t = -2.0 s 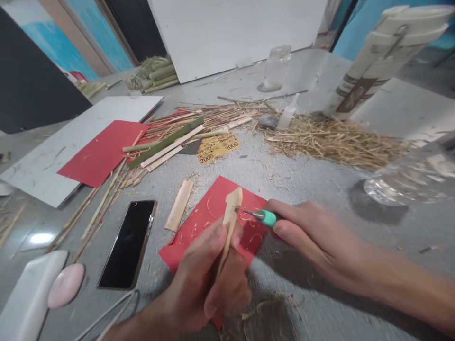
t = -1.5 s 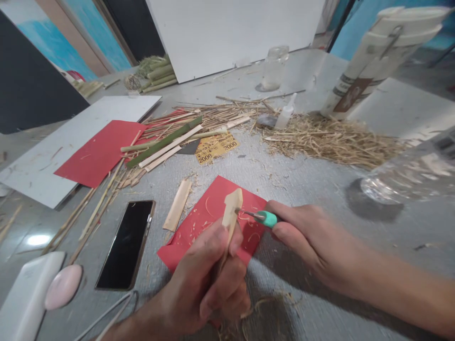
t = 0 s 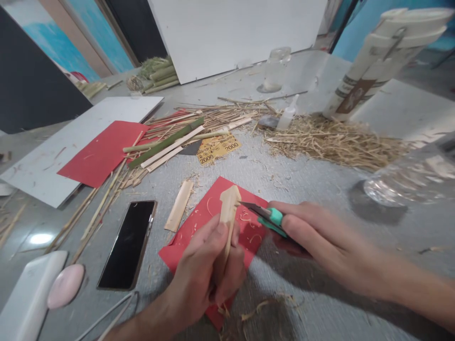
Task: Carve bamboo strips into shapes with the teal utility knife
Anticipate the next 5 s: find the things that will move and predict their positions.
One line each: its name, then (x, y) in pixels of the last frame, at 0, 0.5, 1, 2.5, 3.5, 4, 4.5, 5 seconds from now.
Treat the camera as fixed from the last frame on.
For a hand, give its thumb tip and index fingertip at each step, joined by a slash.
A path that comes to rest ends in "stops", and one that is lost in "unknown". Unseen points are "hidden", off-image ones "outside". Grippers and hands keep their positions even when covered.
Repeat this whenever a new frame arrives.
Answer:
teal and black utility knife: (274, 221) (267, 222) (267, 220) (265, 222) (259, 225) (271, 199) (262, 217) (266, 207)
arrow-shaped bamboo strip: (227, 222) (225, 221) (222, 218) (230, 209) (236, 209) (233, 214) (234, 208) (232, 215)
left hand: (221, 218)/(238, 246) (232, 225)/(232, 254) (230, 223)/(231, 249) (235, 221)/(233, 246) (236, 227)/(229, 256) (232, 224)/(234, 250) (234, 224)/(228, 255) (233, 224)/(237, 245)
right hand: (272, 219)/(283, 245) (261, 227)/(270, 237) (262, 226)/(270, 233) (262, 229)/(262, 228) (259, 234)/(260, 223) (266, 215)/(270, 206) (261, 227)/(265, 219) (264, 218)/(268, 205)

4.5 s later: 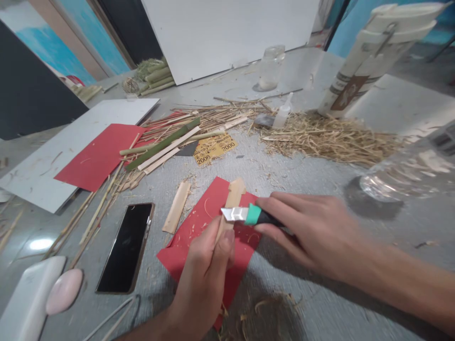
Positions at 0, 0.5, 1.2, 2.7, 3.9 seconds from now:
teal and black utility knife: (258, 216) (262, 206) (266, 201) (274, 204) (266, 205)
arrow-shaped bamboo strip: (230, 208) (229, 215) (229, 217) (230, 217) (222, 215)
left hand: (231, 224)/(226, 256) (229, 224)/(234, 245) (230, 228)/(236, 228) (228, 226)/(242, 237) (220, 222)/(232, 221)
right hand: (257, 227)/(261, 218) (260, 217)/(264, 204) (262, 212)/(265, 199) (276, 210)/(268, 209) (263, 208)/(275, 225)

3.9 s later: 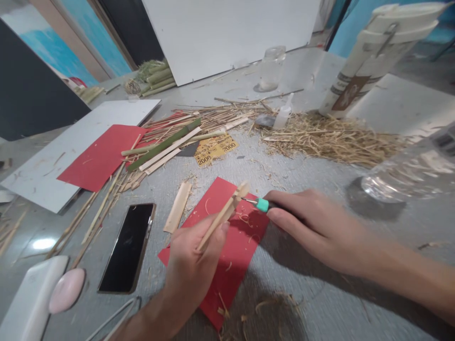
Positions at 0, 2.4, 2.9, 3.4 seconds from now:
teal and black utility knife: (267, 206) (253, 221) (259, 209) (260, 208)
right hand: (264, 209)/(275, 225) (254, 225)/(265, 229) (257, 216)/(271, 222) (260, 218)/(273, 223)

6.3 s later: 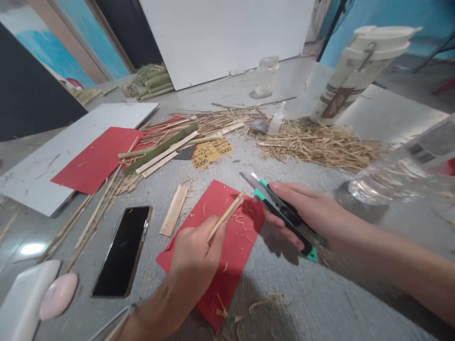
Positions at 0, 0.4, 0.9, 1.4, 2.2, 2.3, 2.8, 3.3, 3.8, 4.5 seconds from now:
teal and black utility knife: (280, 212) (275, 200) (277, 202) (270, 208) (246, 205) (246, 204) (232, 232) (229, 247) (241, 207) (239, 204)
arrow-shaped bamboo strip: (231, 225) (236, 230) (234, 228) (221, 215) (210, 214) (205, 210) (214, 194) (213, 203) (216, 209) (216, 212)
right hand: (262, 184)/(272, 217) (253, 204)/(260, 208) (254, 205)/(256, 203) (251, 226)/(266, 228) (238, 214)/(241, 212) (235, 218)/(242, 211) (228, 235)/(229, 226) (224, 232)/(232, 234) (229, 226)/(241, 210) (223, 209)/(248, 203)

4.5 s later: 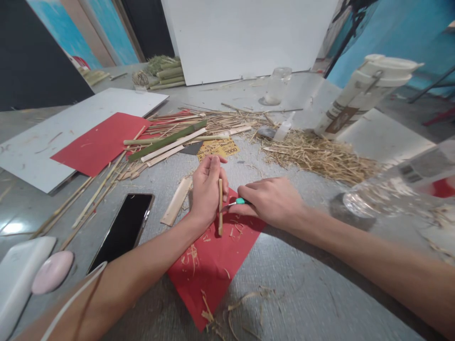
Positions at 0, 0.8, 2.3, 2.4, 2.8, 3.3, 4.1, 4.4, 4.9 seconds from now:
teal and black utility knife: (241, 202) (239, 202) (233, 202) (232, 202) (231, 205) (232, 210) (230, 207) (232, 207) (231, 202)
left hand: (220, 152)/(226, 165) (214, 151)/(227, 168) (205, 146)/(221, 161) (205, 146)/(220, 162) (204, 146)/(220, 162) (205, 146)/(220, 163) stops
right hand: (227, 205)/(249, 203) (226, 206)/(246, 205) (222, 203)/(245, 207) (221, 205)/(246, 209) (221, 208)/(245, 213) (220, 213)/(246, 215) (221, 208)/(244, 212) (222, 211)/(247, 215) (224, 202)/(247, 210)

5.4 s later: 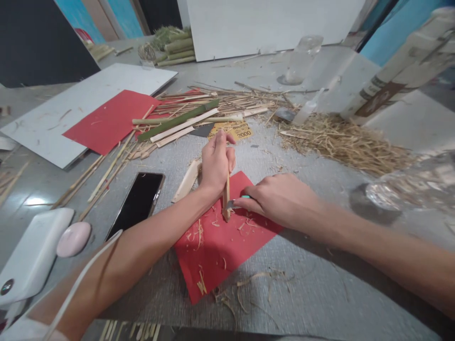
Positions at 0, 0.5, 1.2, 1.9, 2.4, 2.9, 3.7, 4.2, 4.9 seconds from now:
teal and black utility knife: (244, 198) (243, 185) (247, 189) (246, 200) (244, 198) (253, 198) (279, 200) (252, 193) (247, 194)
red paper sheet with shavings: (223, 234) (223, 234) (223, 234) (223, 234) (226, 237) (233, 234) (245, 228) stops
left hand: (223, 124)/(233, 146) (223, 125)/(235, 147) (228, 127)/(236, 147) (229, 127)/(237, 147) (230, 126)/(239, 147) (222, 123)/(233, 146) (223, 119)/(234, 146) (228, 124)/(238, 149) (231, 129)/(238, 150)
right hand: (232, 202)/(258, 205) (236, 188)/(259, 197) (235, 193)/(256, 195) (232, 207)/(254, 206) (232, 202)/(250, 199) unknown

